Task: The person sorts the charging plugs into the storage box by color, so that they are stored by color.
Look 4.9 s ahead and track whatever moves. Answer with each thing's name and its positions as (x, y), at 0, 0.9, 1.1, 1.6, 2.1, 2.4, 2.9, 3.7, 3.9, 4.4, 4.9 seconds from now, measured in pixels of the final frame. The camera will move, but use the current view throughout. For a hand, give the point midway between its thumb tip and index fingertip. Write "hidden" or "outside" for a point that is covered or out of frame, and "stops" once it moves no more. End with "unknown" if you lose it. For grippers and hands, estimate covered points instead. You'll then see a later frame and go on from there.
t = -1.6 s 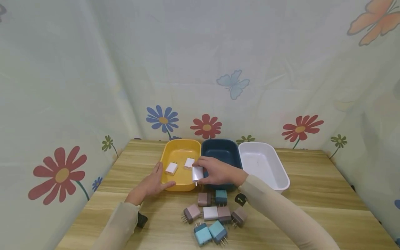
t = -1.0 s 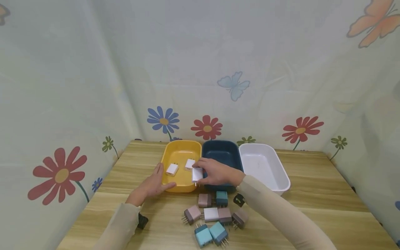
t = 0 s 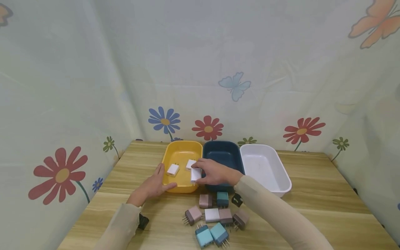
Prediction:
right hand: (190, 173) (188, 173) (187, 173) (187, 174) (186, 172) (187, 171) (188, 171) (202, 174) (203, 180) (204, 200) (205, 201)

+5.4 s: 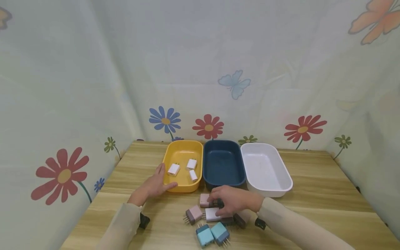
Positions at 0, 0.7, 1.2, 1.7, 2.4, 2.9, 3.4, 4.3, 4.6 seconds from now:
white charging plug: (212, 215) (212, 214) (212, 214) (212, 214) (212, 213) (212, 204) (211, 198) (206, 191) (204, 189)
right hand: (208, 206) (208, 212) (206, 213) (205, 213) (204, 210) (205, 202) (204, 196) (198, 190) (196, 187)

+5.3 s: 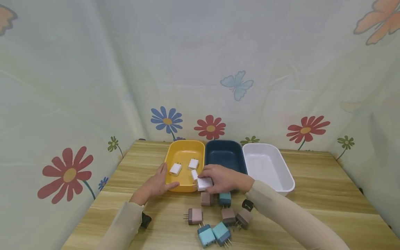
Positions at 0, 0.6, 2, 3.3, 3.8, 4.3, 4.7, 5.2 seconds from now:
white charging plug: (204, 184) (203, 178) (192, 174) (190, 177) (186, 182) stops
right hand: (197, 182) (196, 176) (186, 173) (185, 176) (190, 169) (205, 165) (219, 166) (234, 170)

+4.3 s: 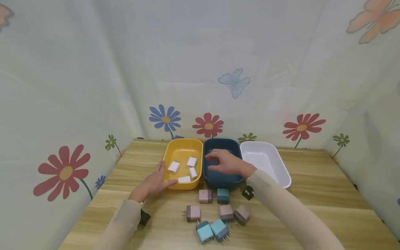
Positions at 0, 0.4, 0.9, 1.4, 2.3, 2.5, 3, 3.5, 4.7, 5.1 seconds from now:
pink charging plug: (193, 212) (193, 212) (193, 212) (193, 212) (194, 212) (194, 212) (196, 201) (202, 183) (210, 168) (210, 167)
left hand: (167, 169) (167, 169) (179, 170) (195, 200) (194, 210) (193, 210) (196, 199) (202, 183) (209, 167) (209, 166)
right hand: (203, 163) (217, 163) (231, 167) stops

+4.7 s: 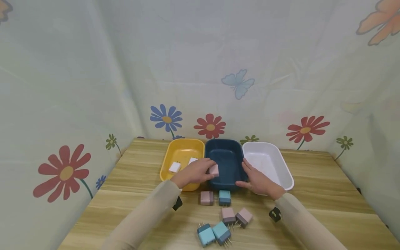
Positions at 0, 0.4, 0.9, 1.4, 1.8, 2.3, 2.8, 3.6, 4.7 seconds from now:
left hand: (212, 170) (211, 168) (214, 165) (214, 166) (214, 164) (213, 159) (209, 164) (209, 186) (207, 196)

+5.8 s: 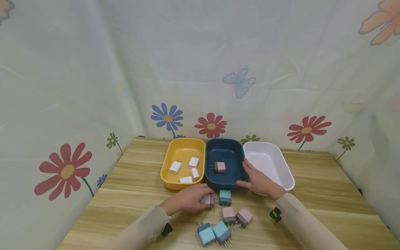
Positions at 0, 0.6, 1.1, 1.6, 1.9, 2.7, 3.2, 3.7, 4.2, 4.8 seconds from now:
pink charging plug: (209, 200) (212, 192) (213, 188) (212, 188) (212, 184) (220, 170) (227, 165) (230, 164) stops
left hand: (208, 197) (211, 189) (213, 186) (211, 185) (211, 182) (219, 169) (226, 165) (228, 163) stops

